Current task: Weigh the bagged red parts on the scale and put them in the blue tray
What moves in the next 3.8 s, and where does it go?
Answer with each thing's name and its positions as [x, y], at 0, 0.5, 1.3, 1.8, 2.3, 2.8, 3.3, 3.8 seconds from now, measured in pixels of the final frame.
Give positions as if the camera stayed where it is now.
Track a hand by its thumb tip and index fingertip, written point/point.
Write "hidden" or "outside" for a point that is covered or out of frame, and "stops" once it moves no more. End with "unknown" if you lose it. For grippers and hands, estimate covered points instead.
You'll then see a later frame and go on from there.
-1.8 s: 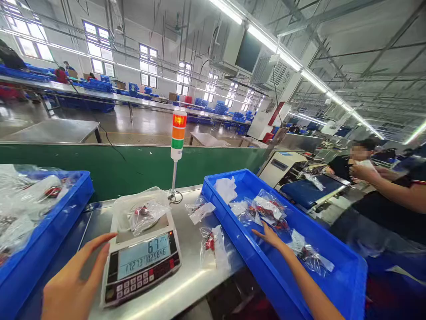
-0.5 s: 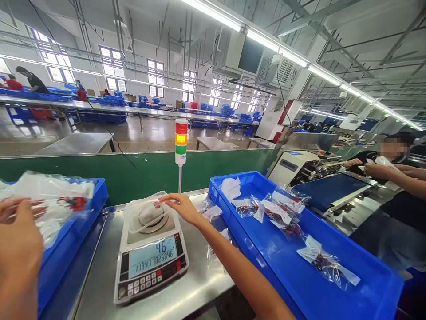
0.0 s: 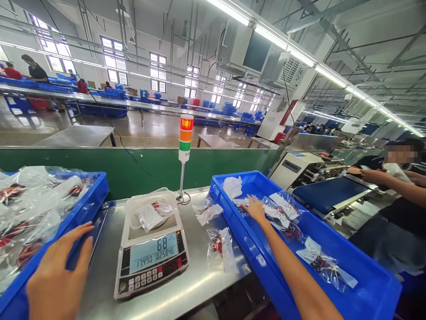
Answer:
clear bag of red parts: [244, 208] [247, 210] [148, 192] [151, 214] [151, 214] [140, 202] hidden hidden
clear bag of red parts: hidden hidden [242, 210] [242, 210] [245, 211] [208, 189] [150, 213] [150, 213]
left hand: [96, 239]/[97, 227] [127, 235]/[130, 225] unknown
right hand: [242, 205]/[244, 198] [255, 212]/[250, 211] [164, 183]/[159, 186] [240, 201]/[241, 194] [245, 213]/[246, 211] [214, 192]/[210, 185] [180, 194]/[177, 190] [261, 227]/[266, 221]

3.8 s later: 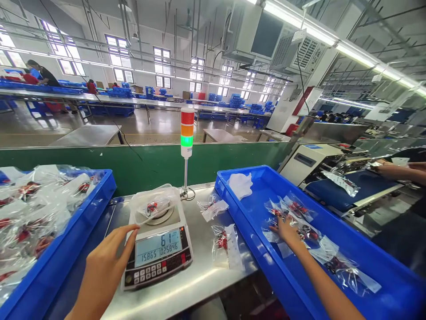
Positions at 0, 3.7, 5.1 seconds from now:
clear bag of red parts: hidden [279, 212] [155, 208]
left hand: [139, 236]/[139, 230] [154, 213]/[156, 210] [120, 215]/[122, 210]
right hand: [269, 223]/[275, 217] [276, 212]/[273, 214] [277, 220]/[279, 213]

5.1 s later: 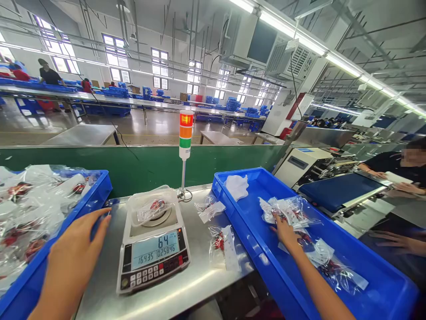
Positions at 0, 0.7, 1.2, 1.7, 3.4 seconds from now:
clear bag of red parts: [274, 212] [257, 194] [144, 208] [153, 209] hidden
left hand: [118, 216]/[119, 211] [143, 214]/[145, 214] unknown
right hand: [272, 222]/[274, 214] [261, 191]/[253, 188] [159, 203]/[146, 201] [254, 214]/[260, 208] [257, 214]/[264, 207]

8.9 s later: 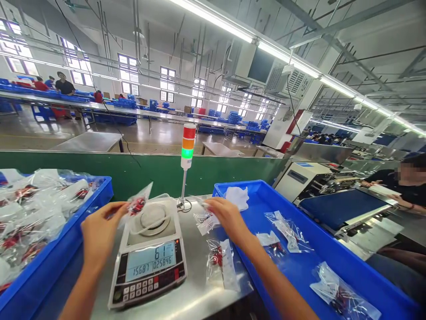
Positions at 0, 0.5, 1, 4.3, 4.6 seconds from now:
clear bag of red parts: [202, 204] [151, 218] [151, 218] hidden hidden
right hand: [209, 207]/[201, 208] [223, 209]/[218, 208] [266, 251]/[265, 248] unknown

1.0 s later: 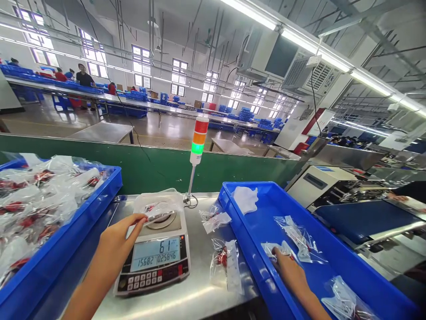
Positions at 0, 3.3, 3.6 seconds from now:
left hand: [145, 219]/[146, 221] [135, 218]/[135, 216] [154, 217]/[153, 216]

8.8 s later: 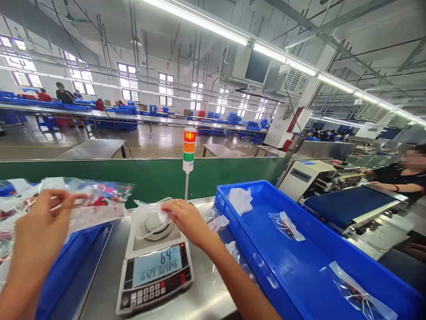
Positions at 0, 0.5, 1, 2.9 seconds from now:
clear bag of red parts: [154, 216] [155, 225] [155, 225] hidden
clear bag of red parts: [287, 226] [287, 226] [283, 226] [151, 221]
right hand: [168, 218]/[160, 216] [263, 208]/[263, 206] [287, 231]/[289, 230] [296, 271]/[293, 260]

